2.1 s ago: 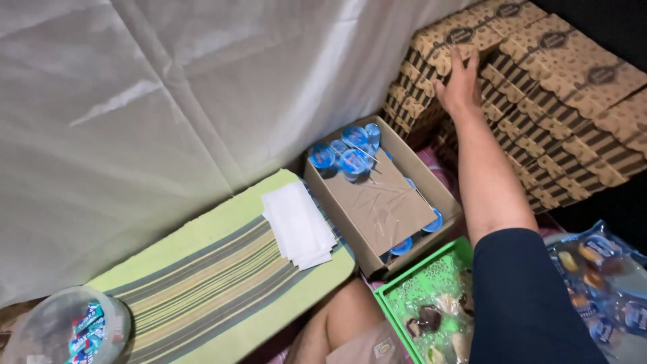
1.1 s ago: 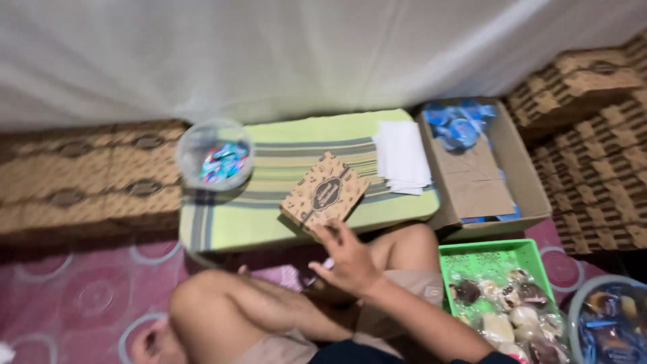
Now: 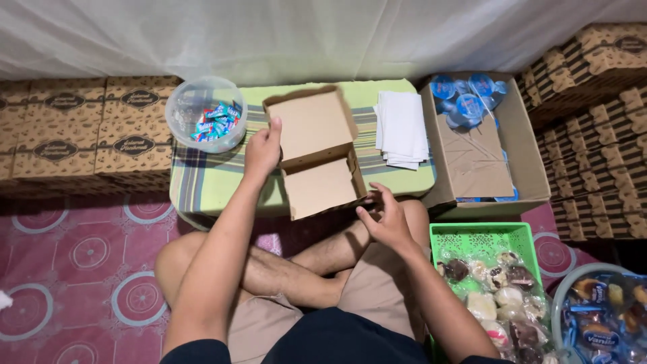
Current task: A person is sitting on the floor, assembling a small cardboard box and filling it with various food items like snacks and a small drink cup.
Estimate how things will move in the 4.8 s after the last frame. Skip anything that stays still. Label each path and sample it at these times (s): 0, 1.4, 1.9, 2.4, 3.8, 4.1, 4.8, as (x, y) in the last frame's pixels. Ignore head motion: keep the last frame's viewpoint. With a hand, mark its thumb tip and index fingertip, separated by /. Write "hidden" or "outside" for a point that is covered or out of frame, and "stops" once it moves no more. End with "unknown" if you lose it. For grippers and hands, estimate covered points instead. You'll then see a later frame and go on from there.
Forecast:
white paper napkin: (403, 124) (406, 121) (410, 119) (427, 109) (359, 181) (352, 206) (330, 178)
left hand: (273, 119)/(282, 139) (307, 250)/(303, 235) unknown
right hand: (359, 212)/(372, 183) (413, 143)/(411, 141) (416, 138)/(421, 138) (451, 123)/(451, 120) (423, 177)/(407, 158) (387, 210)/(376, 196) (347, 208)/(390, 182)

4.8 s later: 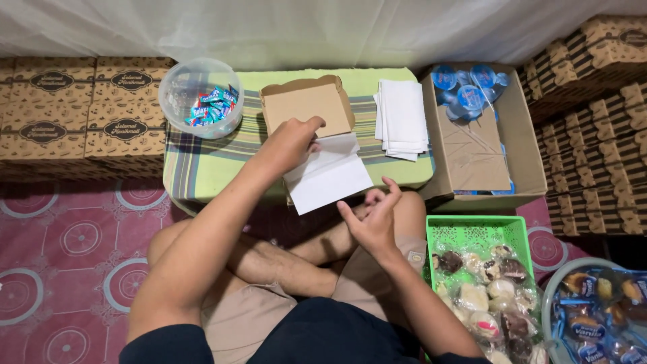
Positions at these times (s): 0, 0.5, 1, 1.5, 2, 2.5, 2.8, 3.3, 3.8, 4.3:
white paper napkin: (328, 174) (346, 174) (348, 173) (347, 186) (347, 194) (351, 196) (351, 198) (346, 183) (342, 187) (350, 200)
left hand: (316, 148)/(318, 129) (323, 175)/(333, 136) (303, 163)/(305, 159) (315, 182)/(312, 171) (320, 188)/(326, 177) (330, 188)/(337, 166) (331, 192)/(338, 171) (306, 172)/(309, 151) (316, 193)/(318, 155) (341, 182)/(349, 166)
right hand: (345, 205)/(388, 179) (373, 164)/(369, 164) (395, 167)/(391, 169) (390, 170)/(387, 174) (383, 176)/(380, 185) (376, 182)/(379, 185) (378, 177)/(377, 186) (393, 159)/(388, 171) (388, 165)/(385, 176) (382, 170)/(382, 181)

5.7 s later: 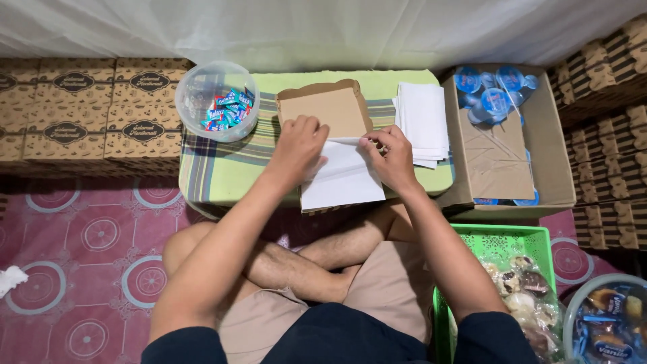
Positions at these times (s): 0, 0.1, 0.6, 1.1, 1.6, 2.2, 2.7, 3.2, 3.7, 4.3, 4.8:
left hand: (324, 158)/(325, 128) (322, 154)/(329, 122) (318, 151)/(327, 123) (332, 155)/(341, 122) (344, 154)/(341, 117) (324, 140)/(335, 119) (312, 137)/(327, 118) (296, 153)/(315, 119) (333, 162)/(325, 117) (323, 231)/(284, 188) (316, 221)/(283, 184)
right hand: (362, 141)/(365, 139) (364, 140)/(365, 138) (327, 196)/(333, 176) (311, 200)/(334, 188) (313, 202)/(343, 194) (312, 210)/(340, 197) (308, 225)/(330, 209) (308, 226)/(331, 206) (310, 225)/(325, 196) (485, 143)/(499, 133) (481, 116)/(496, 115)

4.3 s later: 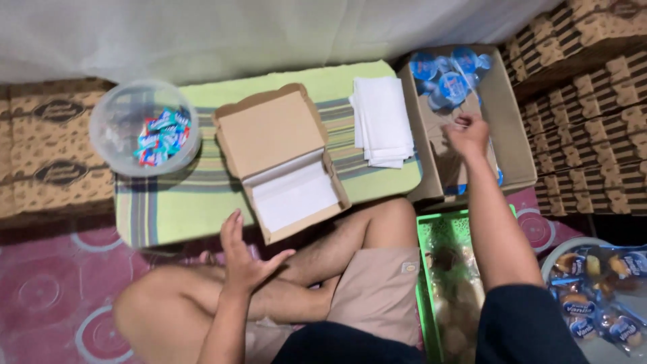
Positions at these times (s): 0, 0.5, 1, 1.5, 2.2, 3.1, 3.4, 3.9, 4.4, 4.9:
clear water cup with blue lid: (451, 90) (452, 86) (470, 140) (402, 206) (268, 206) stops
thin clear plastic straw: hidden hidden hidden hidden hidden hidden hidden (444, 99) (472, 62) (284, 181)
left hand: (293, 252)/(242, 216) (284, 241)/(240, 208) (278, 241)/(251, 210) (278, 245)/(252, 216) (275, 236)/(247, 211) (273, 234)/(250, 212) (271, 242)/(246, 214) (265, 241)/(241, 213) (274, 239)/(248, 210) (274, 245)/(249, 213)
right hand: (446, 128)/(458, 117) (438, 99)/(453, 96) (454, 154)/(476, 128) (422, 174)/(376, 170) (268, 191)/(285, 166) (271, 207)/(274, 181) (417, 147)/(419, 142) (442, 103)/(442, 100) (456, 86)/(458, 79) (308, 176)/(306, 180)

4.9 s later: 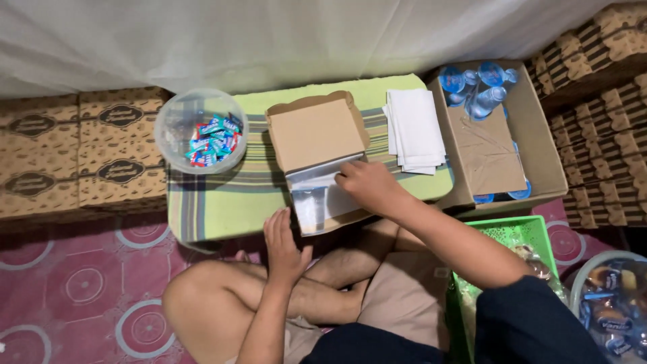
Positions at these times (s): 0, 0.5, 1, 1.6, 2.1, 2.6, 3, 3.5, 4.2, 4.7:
vanilla bun in blue and clear wrapper: (605, 311) (605, 311) (605, 311) (596, 334) (616, 333) (481, 286) (336, 297) (340, 285) (334, 301) (331, 291)
left hand: (309, 240)/(289, 208) (307, 244)/(290, 211) (295, 240)/(279, 211) (336, 248)/(341, 213) (315, 249)/(306, 213) (336, 302)/(339, 280) (326, 298)/(328, 277) (307, 285)/(309, 278) (310, 281)/(313, 269) (296, 282)/(300, 282)
right hand: (347, 176)/(344, 179) (341, 174)/(337, 175) (552, 243)/(570, 241) (565, 318)/(586, 322) (621, 349)/outside (489, 297)/(499, 262) (373, 316)/(372, 296) (370, 275)/(372, 274) (366, 297)/(363, 294) (369, 274)/(368, 273)

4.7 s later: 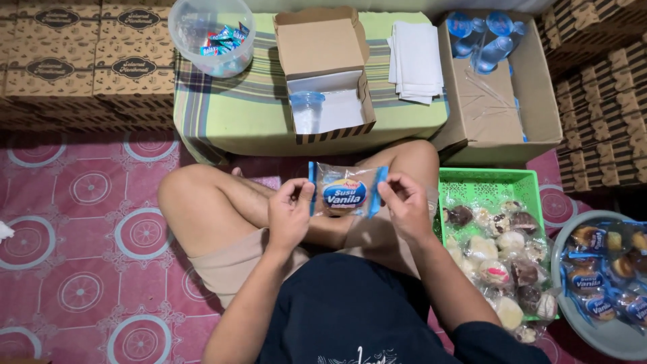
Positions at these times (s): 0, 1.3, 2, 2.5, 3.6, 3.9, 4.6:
vanilla bun in blue and clear wrapper: (345, 191) (335, 197) (329, 202) (331, 199) (349, 95) stops
left hand: (313, 185)/(316, 187) (308, 197)/(314, 197) (296, 195)/(300, 195) (297, 186)/(305, 190) (327, 85)/(317, 88) (318, 88)/(315, 87) (336, 115)/(334, 89)
right hand: (379, 185)/(379, 185) (364, 182)/(363, 168) (365, 192)/(360, 191) (361, 188)/(356, 177) (371, 92)/(375, 92) (364, 91)/(371, 92) (348, 109)/(354, 83)

